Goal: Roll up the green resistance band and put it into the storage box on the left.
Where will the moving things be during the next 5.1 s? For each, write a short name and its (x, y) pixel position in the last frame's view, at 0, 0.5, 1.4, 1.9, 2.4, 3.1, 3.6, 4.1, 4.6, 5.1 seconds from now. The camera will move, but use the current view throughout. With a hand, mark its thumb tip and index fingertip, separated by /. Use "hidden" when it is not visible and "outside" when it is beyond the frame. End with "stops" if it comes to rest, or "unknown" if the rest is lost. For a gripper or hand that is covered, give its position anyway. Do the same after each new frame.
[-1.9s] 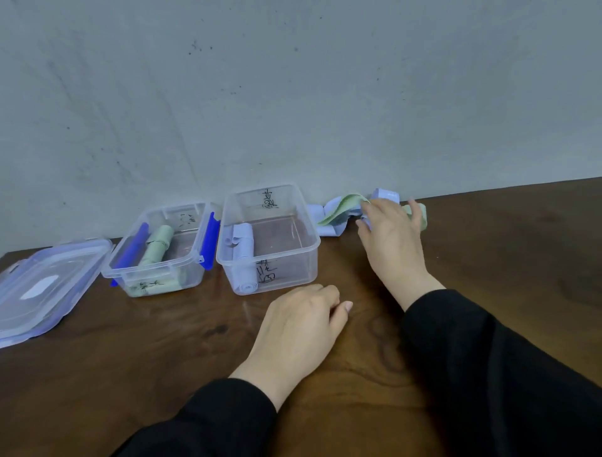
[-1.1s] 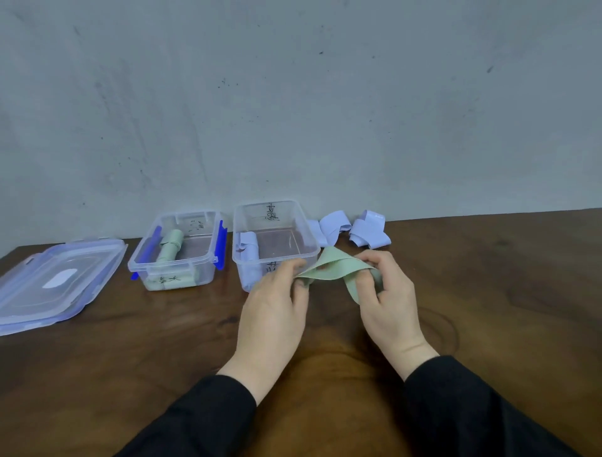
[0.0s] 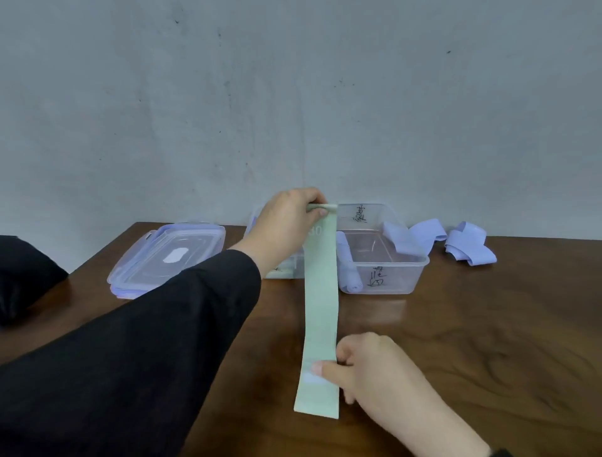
green resistance band: (321, 306) (325, 329) (324, 332) (326, 333) (326, 336) (327, 340) (327, 344) stops
left hand: (321, 210)/(323, 206) (327, 390)/(317, 394) (322, 400)/(317, 389) (322, 376)/(318, 381) (320, 368)/(321, 377) (322, 381)/(321, 372) (321, 376)/(323, 367) (320, 371)/(322, 366) (308, 344)/(330, 308) (325, 386)/(323, 367)
right hand: (311, 360)/(336, 372) (334, 425)/(341, 412) (332, 400)/(331, 401) (331, 396)/(331, 384) (333, 390)/(333, 381) (334, 380)/(331, 379) (333, 380)/(327, 370) (332, 388)/(331, 366) (334, 377)/(326, 366) (334, 380)/(329, 366)

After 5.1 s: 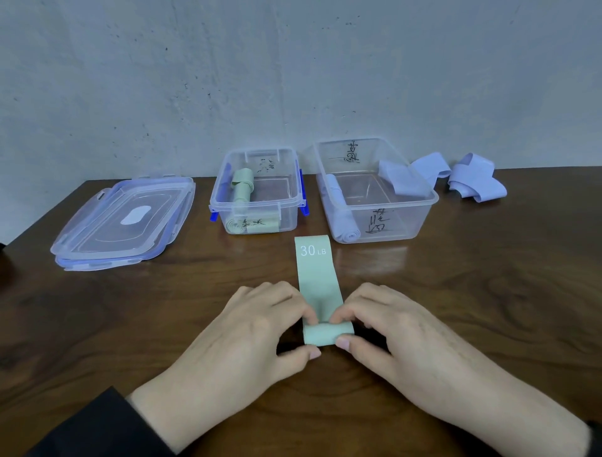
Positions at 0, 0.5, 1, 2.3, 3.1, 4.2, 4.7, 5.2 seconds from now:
green resistance band: (324, 306) (323, 309) (323, 313) (326, 318) (323, 309) (334, 283) (307, 279) (258, 252)
left hand: (325, 353)/(320, 330) (318, 335)/(319, 323) (320, 341)/(323, 317) (320, 335)/(323, 305) (312, 305)/(316, 299) (325, 284)/(335, 253) (308, 257)/(309, 274) (247, 227)/(263, 239)
right hand: (335, 345)/(328, 328) (332, 351)/(329, 327) (333, 343)/(328, 327) (336, 336)/(327, 317) (335, 311)/(328, 303) (333, 298)/(333, 267) (332, 291)/(310, 257) (265, 270)/(248, 249)

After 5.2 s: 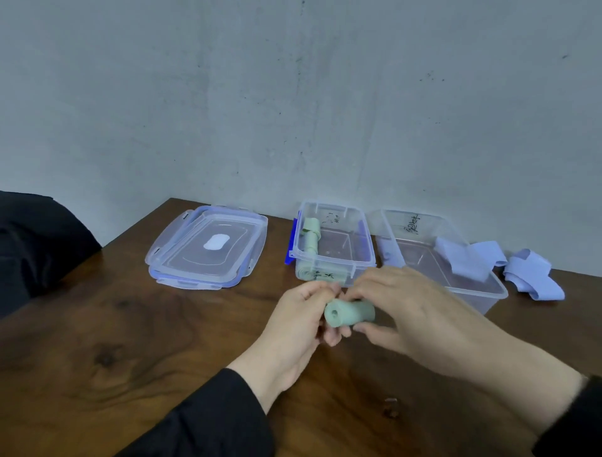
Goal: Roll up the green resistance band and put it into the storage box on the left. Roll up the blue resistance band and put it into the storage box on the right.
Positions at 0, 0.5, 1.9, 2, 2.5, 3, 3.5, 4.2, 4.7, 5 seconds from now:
green resistance band: (349, 313) (335, 220) (333, 227) stops
blue resistance band: (532, 274) (532, 274) (532, 274) (532, 274) (532, 274) (532, 274) (560, 302) (538, 336) (419, 283) (386, 333)
left hand: (337, 285)/(350, 300) (290, 233)/(288, 220) (304, 223)/(302, 210) (309, 223)/(314, 227) (482, 330)/(450, 364) (523, 341)/(486, 362) (521, 343)/(496, 360) (533, 318)/(530, 312) (441, 148)/(416, 167) (397, 220)/(386, 221)
right hand: (355, 332)/(343, 309) (344, 218)/(343, 215) (325, 195)/(338, 203) (325, 183)/(349, 206) (485, 325)/(510, 370) (518, 297)/(511, 287) (599, 291)/(596, 285) (538, 341)/(570, 318) (427, 357)/(418, 351) (404, 382)/(406, 384)

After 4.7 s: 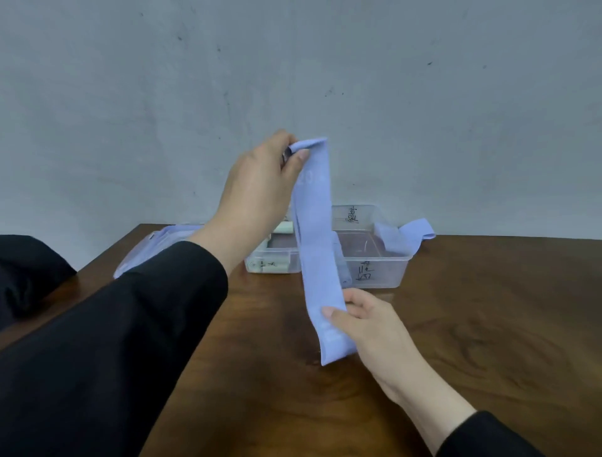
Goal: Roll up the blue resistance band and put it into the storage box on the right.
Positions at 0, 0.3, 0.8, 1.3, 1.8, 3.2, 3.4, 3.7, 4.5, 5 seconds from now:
blue resistance band: (317, 253) (311, 301) (314, 333) (307, 334) (303, 327) stops
left hand: (296, 148)/(285, 164) (307, 209)/(302, 211) (308, 309)/(309, 282) (304, 304)/(318, 286) (295, 377)/(291, 381) unknown
right hand: (325, 308)/(321, 305) (314, 331)/(322, 336) (318, 338)/(316, 305) (309, 346)/(312, 300) (297, 399)/(300, 387) (309, 368)/(308, 375) (306, 373)/(304, 369) (309, 367)/(305, 367) (310, 357)/(304, 356) (309, 363)/(307, 356)

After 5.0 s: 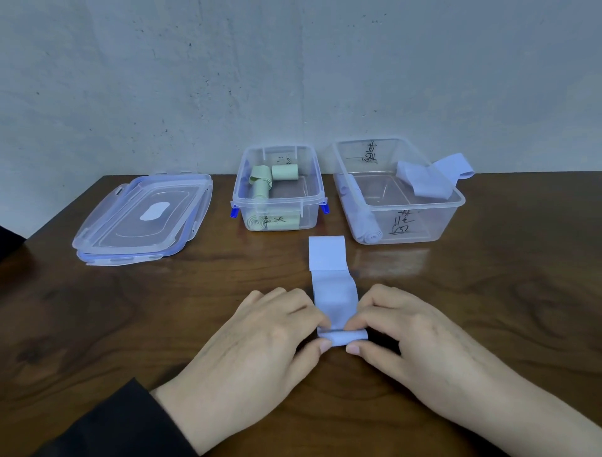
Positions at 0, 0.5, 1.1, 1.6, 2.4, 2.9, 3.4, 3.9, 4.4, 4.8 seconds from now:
blue resistance band: (335, 298) (336, 301) (338, 305) (335, 307) (336, 306) (337, 307) (336, 312) (337, 313) (339, 318) (341, 321)
left hand: (332, 339)/(330, 334) (331, 346)/(331, 330) (332, 348)/(328, 331) (333, 347)/(329, 330) (334, 349)/(330, 326) (334, 344)/(333, 321) (331, 344)/(329, 325) (326, 340)/(327, 324) (327, 333)/(329, 317) (328, 335)/(328, 318)
right hand: (347, 349)/(342, 339) (346, 347)/(341, 335) (348, 340)/(341, 335) (348, 338)/(338, 334) (345, 344)/(343, 333) (349, 342)/(336, 326) (349, 339)/(336, 324) (345, 344)/(338, 318) (344, 347)/(340, 319) (345, 347)/(343, 324)

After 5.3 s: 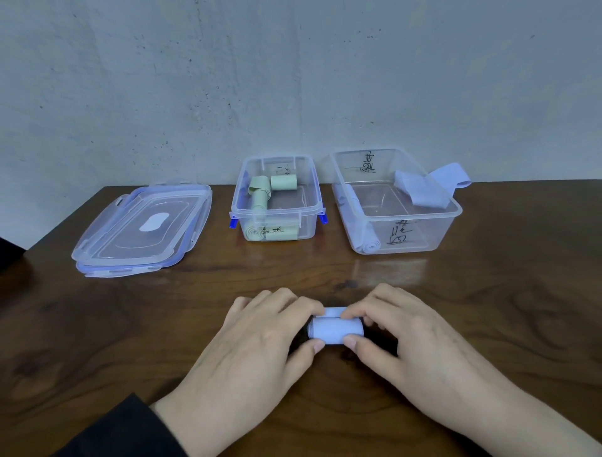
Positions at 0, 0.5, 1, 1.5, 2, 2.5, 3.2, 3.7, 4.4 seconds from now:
blue resistance band: (336, 328) (335, 309) (359, 292) (364, 281) (420, 168) (396, 238) stops
blue resistance band: (433, 187) (433, 187) (433, 187) (433, 187) (433, 187) (433, 187) (433, 187) (433, 187) (498, 188)
left hand: (322, 340)/(328, 319) (333, 321)/(330, 287) (359, 294)/(364, 261) (356, 272)/(355, 237) (377, 221)/(372, 204) (376, 215)/(371, 222) (381, 200)/(363, 209) (420, 255)/(383, 277) (422, 259)/(391, 281)
right hand: (345, 343)/(337, 326) (332, 329)/(327, 297) (355, 301)/(357, 285) (368, 281)/(358, 275) (422, 177)/(426, 168) (392, 230)/(391, 227) (383, 164)/(398, 182) (481, 201)/(472, 213) (527, 190)/(514, 193)

